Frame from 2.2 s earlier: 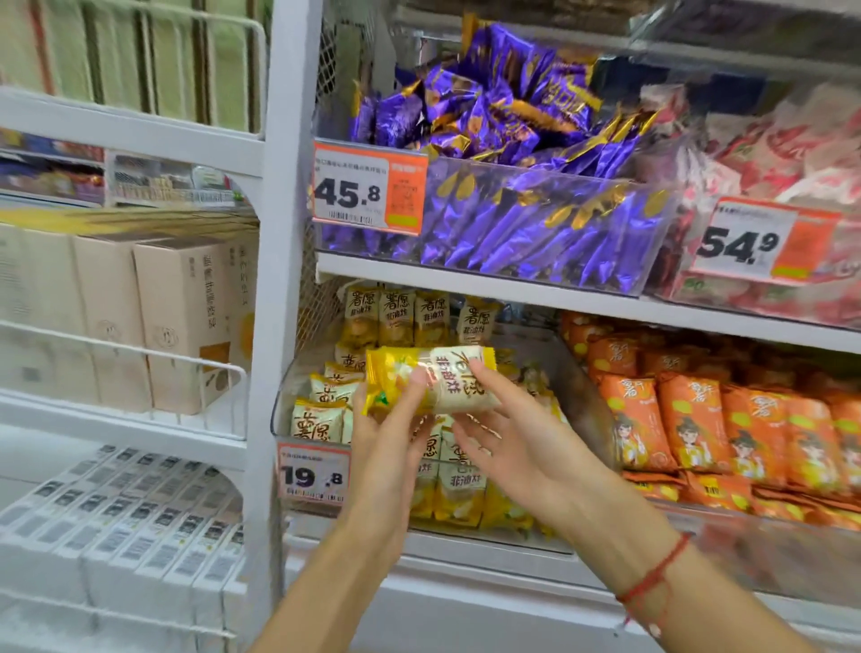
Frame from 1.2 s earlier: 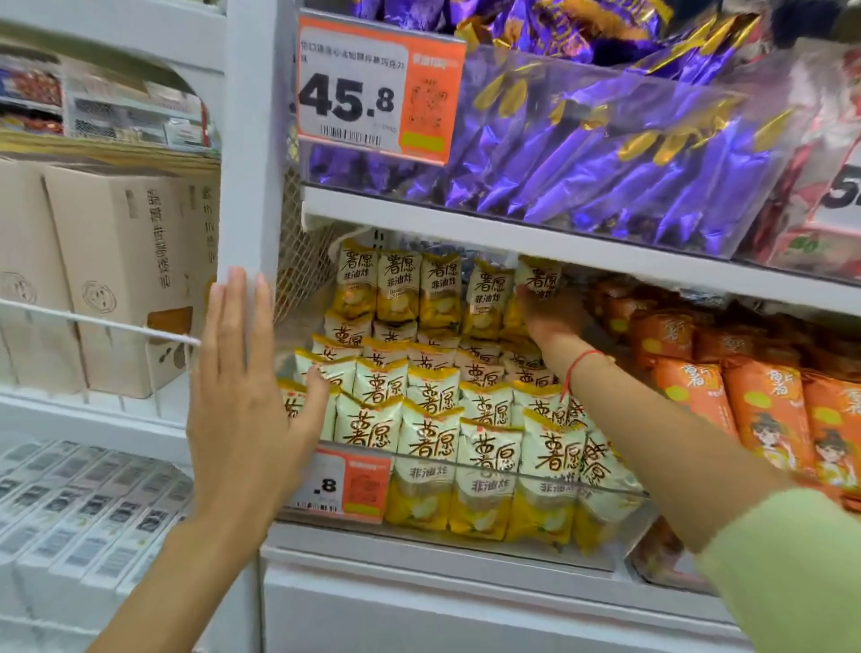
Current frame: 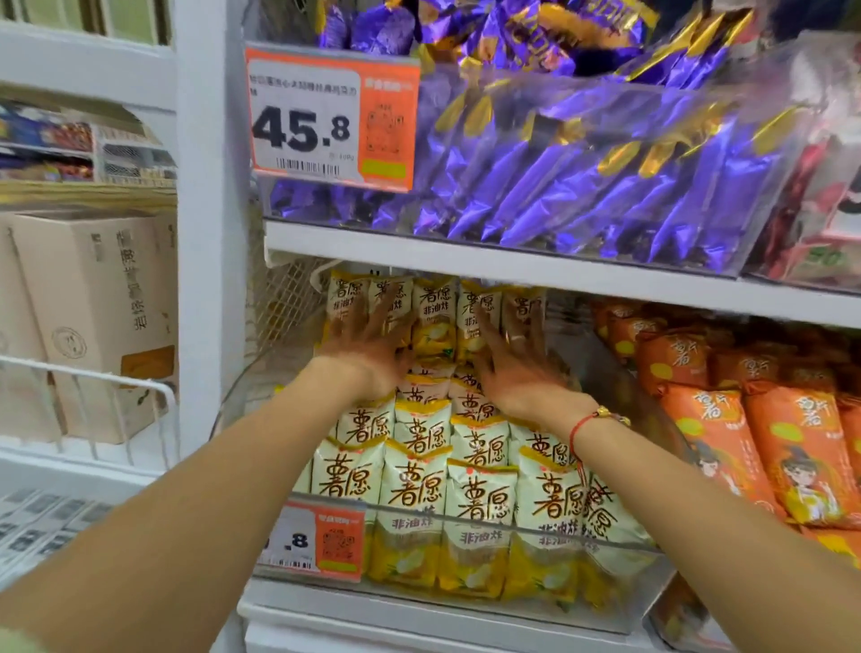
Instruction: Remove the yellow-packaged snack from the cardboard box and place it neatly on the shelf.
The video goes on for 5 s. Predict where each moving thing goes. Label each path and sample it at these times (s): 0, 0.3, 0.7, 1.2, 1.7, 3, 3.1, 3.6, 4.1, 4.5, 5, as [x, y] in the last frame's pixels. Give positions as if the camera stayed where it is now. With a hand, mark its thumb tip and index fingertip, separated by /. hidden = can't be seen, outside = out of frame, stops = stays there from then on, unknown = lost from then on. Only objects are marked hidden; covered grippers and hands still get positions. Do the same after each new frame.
yellow snack packet: hidden hidden hidden outside outside outside outside outside [304, 445] [329, 362] [358, 339]
yellow snack packet: hidden hidden hidden outside outside outside outside outside [513, 525] [449, 416] [449, 362]
left hand: [416, 345]/[417, 300] [418, 356]/[418, 310] [432, 395]/[438, 360] outside outside outside outside outside [304, 475]/[254, 407] [334, 355]/[307, 329] [366, 319]/[346, 310]
right hand: [475, 349]/[476, 301] [461, 367]/[471, 316] [470, 402]/[460, 371] outside outside outside outside outside [479, 513]/[440, 497] [416, 399]/[435, 385] [422, 362]/[471, 348]

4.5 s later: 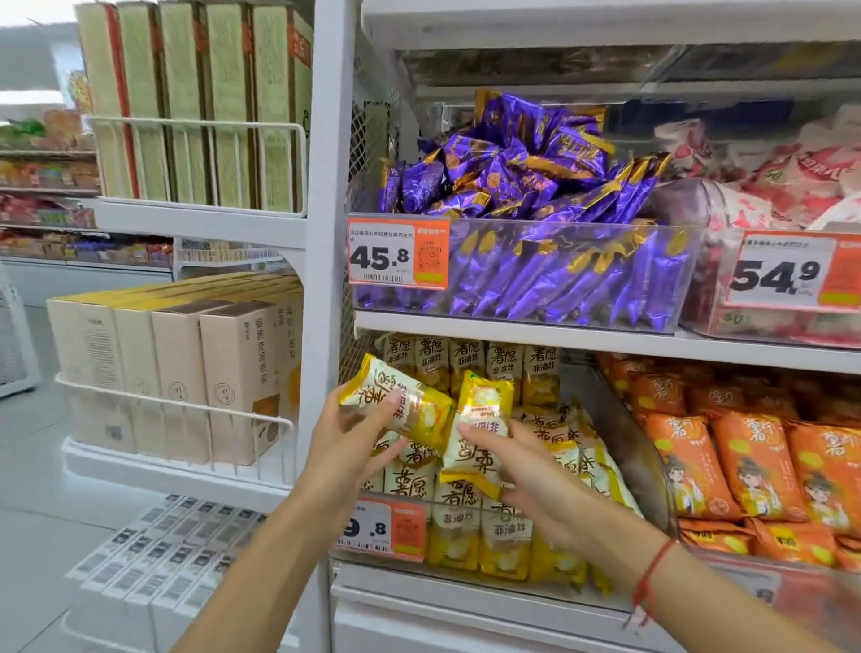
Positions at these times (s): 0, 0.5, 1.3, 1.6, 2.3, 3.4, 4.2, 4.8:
yellow snack packet: [398, 401] [410, 385] [403, 362] [402, 368] [384, 373] stops
yellow snack packet: [478, 434] [478, 400] [462, 370] [437, 374] [429, 374] stops
left hand: [404, 396]/[382, 380] [416, 370]/[401, 363] [417, 370]/[393, 346] [404, 386]/[387, 358] [361, 407]/[355, 363] [344, 462]/[320, 417] outside outside
right hand: [456, 424]/[468, 415] [459, 400]/[495, 389] [454, 356]/[485, 366] [432, 362]/[459, 349] [432, 385]/[454, 348] [453, 530]/[439, 506] outside outside

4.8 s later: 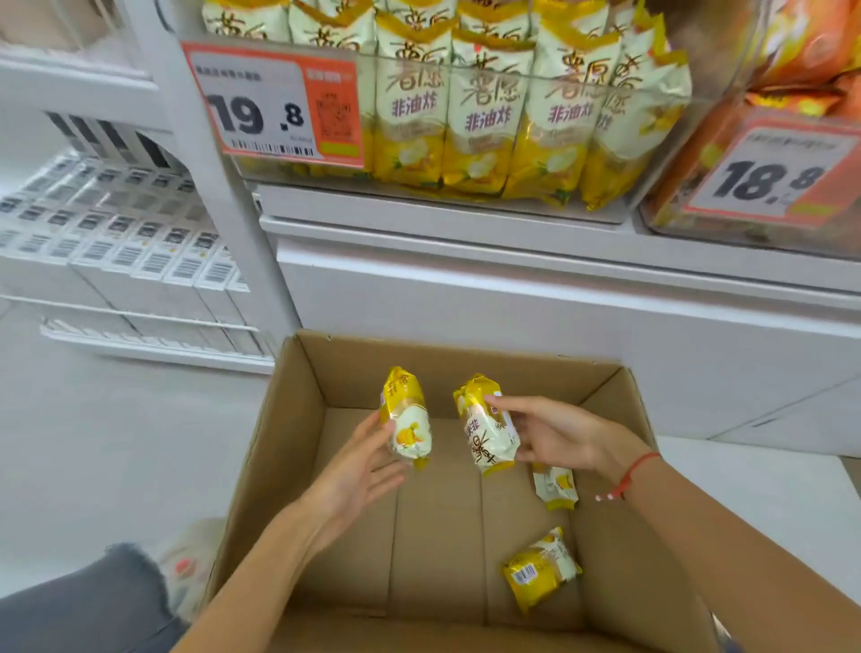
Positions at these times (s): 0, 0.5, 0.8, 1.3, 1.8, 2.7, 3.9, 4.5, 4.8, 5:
yellow snack packet: [406, 416] [377, 284] [278, 25] outside outside outside outside stops
yellow snack packet: [487, 423] [451, 289] [465, 37] outside outside outside stops
left hand: [397, 423]/[395, 412] [418, 287]/[425, 271] outside outside outside outside outside outside [429, 363]/[445, 353] [444, 489]/[464, 482]
right hand: [483, 405]/[472, 415] [432, 286]/[410, 270] [441, 47]/[467, 22] outside outside [382, 1]/outside outside [524, 20]/outside [557, 422]/[540, 414] [569, 496]/[557, 472]

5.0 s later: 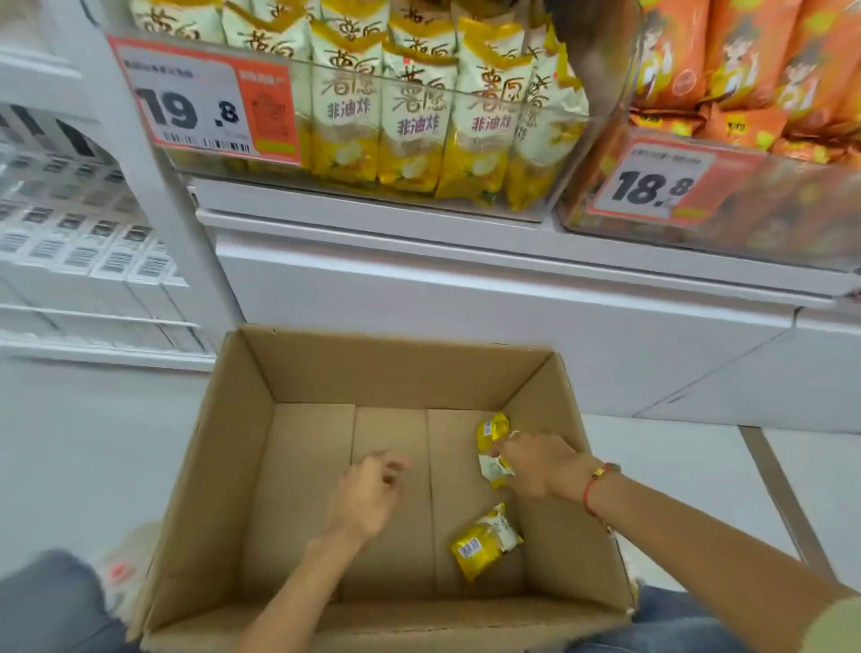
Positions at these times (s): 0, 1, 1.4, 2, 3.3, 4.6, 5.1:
yellow snack packet: [495, 450] [452, 403] [452, 211] outside outside outside outside
yellow snack packet: [486, 541] [365, 396] [315, 165] outside outside outside outside
left hand: [392, 477]/[412, 469] [372, 399]/[380, 408] [362, 181]/[351, 180] outside outside outside outside
right hand: [508, 475]/[498, 455] [465, 374]/[435, 386] [392, 267]/[403, 232] outside outside outside outside

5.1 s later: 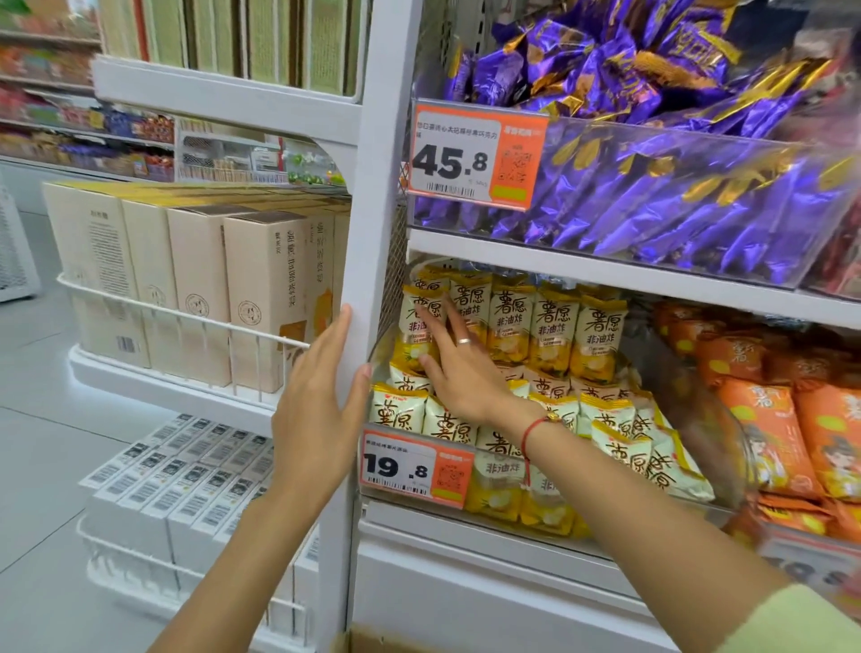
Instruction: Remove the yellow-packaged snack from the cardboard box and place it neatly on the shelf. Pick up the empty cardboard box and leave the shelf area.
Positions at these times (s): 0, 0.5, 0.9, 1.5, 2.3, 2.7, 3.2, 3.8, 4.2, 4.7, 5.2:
brown cardboard box: [390, 642] [390, 642] outside outside hidden hidden hidden outside outside outside outside
left hand: [368, 361]/[345, 301] [324, 519]/[315, 474] outside outside unknown
right hand: [422, 351]/[417, 302] [587, 567]/[559, 532] outside outside [643, 307]/[586, 323] [1, 42]/[110, 169] outside outside outside outside outside

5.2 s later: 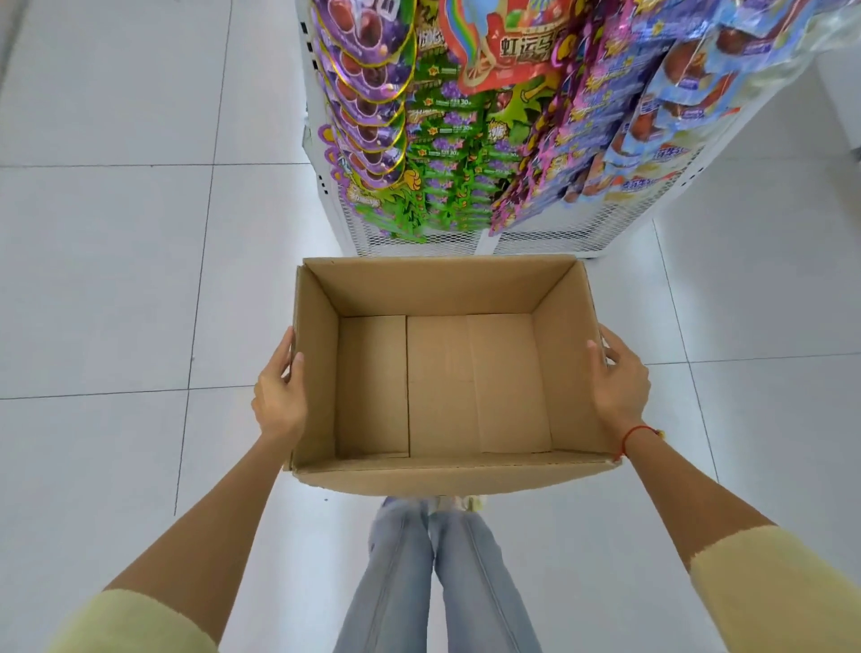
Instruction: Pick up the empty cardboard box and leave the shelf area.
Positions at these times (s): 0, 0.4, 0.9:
brown cardboard box: [445, 380] [452, 359] [448, 347]
left hand: [296, 356]/[292, 330] [364, 344]/[360, 328] [376, 331]/[372, 318]
right hand: [593, 339]/[598, 325] [540, 335]/[542, 327] [523, 326]/[526, 320]

